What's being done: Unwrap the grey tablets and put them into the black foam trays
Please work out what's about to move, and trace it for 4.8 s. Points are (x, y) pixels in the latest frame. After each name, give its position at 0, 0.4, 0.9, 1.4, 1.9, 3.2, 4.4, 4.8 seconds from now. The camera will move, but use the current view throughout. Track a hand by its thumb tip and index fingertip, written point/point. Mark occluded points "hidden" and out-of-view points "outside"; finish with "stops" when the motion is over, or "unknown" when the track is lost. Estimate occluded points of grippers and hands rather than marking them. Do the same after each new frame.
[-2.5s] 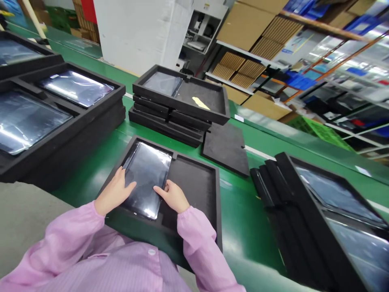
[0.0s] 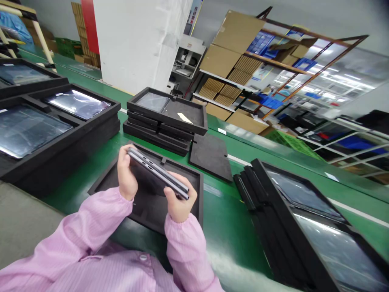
grey tablet: (156, 176) (161, 175) (164, 172) (156, 176) (161, 178) (167, 179) (162, 173) (162, 175)
grey tablet: (160, 170) (170, 175) (173, 172) (164, 175) (168, 175) (176, 167) (172, 173) (171, 175)
clear plastic sleeve: (156, 176) (161, 175) (164, 172) (156, 176) (161, 178) (167, 179) (162, 173) (162, 175)
left hand: (126, 155)/(135, 152) (178, 134)/(176, 148) (179, 135)/(178, 149) (168, 136)/(169, 152) (170, 138)/(171, 152) (145, 139)/(150, 145) (167, 133)/(169, 139) (165, 135)/(170, 140)
right hand: (161, 186)/(164, 175) (169, 199)/(170, 171) (173, 191)/(176, 171) (162, 197)/(165, 174) (155, 197)/(169, 173) (170, 205)/(170, 196) (154, 214)/(162, 188) (159, 212)/(163, 190)

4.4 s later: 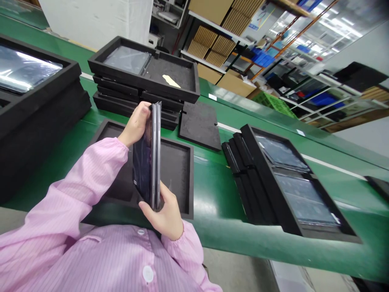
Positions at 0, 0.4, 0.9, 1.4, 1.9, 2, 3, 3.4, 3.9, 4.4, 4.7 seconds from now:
grey tablet: (146, 156) (146, 159) (143, 158) (150, 169) (154, 149) (155, 148) (148, 162) (150, 159) (152, 159) stops
grey tablet: (158, 156) (156, 158) (152, 158) (158, 171) (164, 150) (165, 149) (158, 162) (160, 160) (163, 159) (165, 159) (166, 158)
clear plastic sleeve: (146, 156) (146, 159) (143, 158) (150, 169) (154, 149) (155, 148) (148, 162) (150, 159) (152, 159) stops
left hand: (145, 103)/(151, 112) (142, 106)/(152, 113) (133, 122)/(143, 128) (150, 113)/(159, 132) (162, 85)/(162, 112) (161, 84)/(162, 112) (148, 102)/(156, 119) (153, 98)/(162, 115) (159, 99)/(164, 116) (159, 101)/(165, 114) (157, 102)/(164, 114)
right hand: (143, 201)/(148, 172) (147, 200)/(149, 175) (136, 199)/(141, 165) (136, 187)/(151, 158) (140, 179)/(159, 147) (141, 178)/(159, 146) (138, 198)/(152, 165) (135, 206)/(152, 166) (157, 193)/(157, 169) (167, 186)/(157, 166) (163, 188)/(156, 167)

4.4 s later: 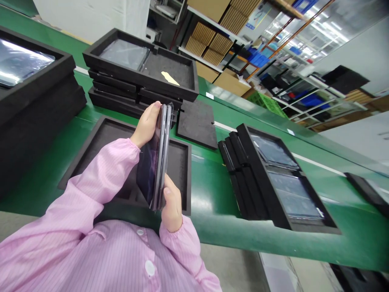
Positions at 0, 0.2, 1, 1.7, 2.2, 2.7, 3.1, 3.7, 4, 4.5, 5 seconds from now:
grey tablet: (154, 157) (154, 157) (143, 163) (142, 159) (141, 155) (141, 151) (142, 151) (142, 150) (142, 152) (128, 168) (130, 169)
grey tablet: (165, 157) (165, 156) (150, 161) (150, 158) (149, 155) (149, 150) (150, 150) (150, 149) (150, 151) (135, 169) (138, 170)
clear plastic sleeve: (154, 157) (154, 157) (143, 163) (142, 159) (141, 155) (141, 151) (142, 151) (142, 150) (142, 152) (128, 168) (130, 169)
left hand: (158, 98)/(164, 111) (157, 100)/(163, 112) (129, 97)/(141, 108) (129, 97)/(141, 109) (128, 96)/(140, 110) (127, 95)/(139, 110) (128, 96)/(139, 110) (128, 95)/(139, 110) (127, 96)/(139, 111) (128, 98)/(147, 117) (130, 101)/(150, 118)
right hand: (166, 185)/(156, 165) (163, 187)/(155, 166) (169, 74)/(172, 72) (169, 78)/(173, 76) (161, 114)/(161, 120) (155, 169)/(151, 174) (160, 167)/(153, 173) (158, 169)/(154, 175) (160, 163)/(158, 170) (164, 112)/(160, 116) (165, 106)/(161, 108)

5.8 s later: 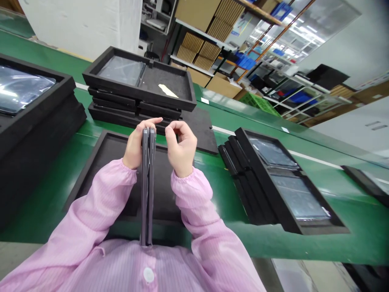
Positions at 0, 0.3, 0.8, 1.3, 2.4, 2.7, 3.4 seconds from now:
grey tablet: (145, 187) (142, 188) (143, 189) (145, 184) (148, 173) (150, 177) (142, 194)
grey tablet: (151, 187) (149, 188) (150, 189) (153, 184) (159, 171) (160, 176) (165, 173)
clear plastic sleeve: (145, 187) (142, 188) (143, 189) (145, 184) (148, 173) (150, 177) (142, 194)
left hand: (138, 122)/(154, 135) (136, 123)/(153, 136) (139, 125)/(155, 138) (137, 122)/(154, 133) (138, 119)/(152, 127) (139, 122)/(154, 130) (137, 121)/(147, 131)
right hand: (169, 128)/(168, 133) (170, 131)/(168, 132) (166, 125)/(165, 127) (166, 146)/(166, 154) (167, 202)/(165, 211) (165, 205)/(172, 202) (173, 199)/(168, 182)

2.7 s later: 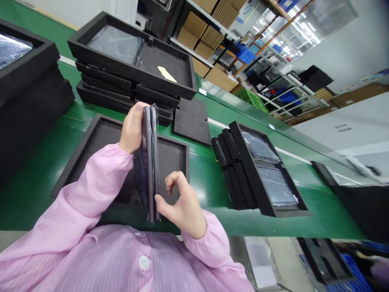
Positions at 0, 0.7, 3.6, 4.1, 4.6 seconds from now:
grey tablet: (146, 164) (138, 180) (142, 165) stops
grey tablet: (156, 163) (160, 160) (172, 52) stops
clear plastic sleeve: (146, 164) (138, 180) (142, 165) stops
yellow sticker strip: (167, 74) (167, 74) (207, 48) (205, 116) (204, 114)
flat black foam lid: (192, 121) (192, 121) (192, 121) (192, 121) (207, 108)
left hand: (136, 103)/(151, 114) (134, 101)/(144, 115) (129, 99)/(137, 109) stops
right hand: (160, 191)/(167, 189) (168, 186)/(163, 170) (196, 60)/(201, 60) (205, 121)/(208, 122) unknown

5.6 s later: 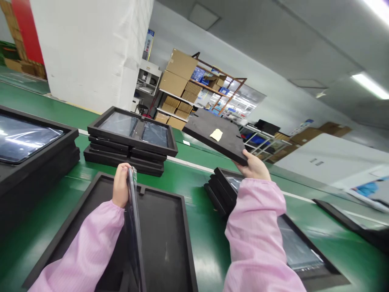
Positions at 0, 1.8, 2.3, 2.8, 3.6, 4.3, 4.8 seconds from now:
grey tablet: (134, 229) (143, 188) (141, 211) (138, 224) (141, 242) (122, 239) (157, 207)
clear plastic sleeve: (134, 229) (140, 187) (139, 209) (137, 221) (141, 241) (124, 240) (158, 208)
yellow sticker strip: (216, 135) hidden hidden (160, 127) stops
flat black foam lid: (215, 135) hidden hidden (139, 128) stops
left hand: (126, 165)/(131, 170) (127, 163)/(133, 168) (126, 164)/(132, 170) (127, 164)/(136, 172) (142, 174)/(147, 185) (132, 174)/(136, 187) (132, 239)/(134, 217)

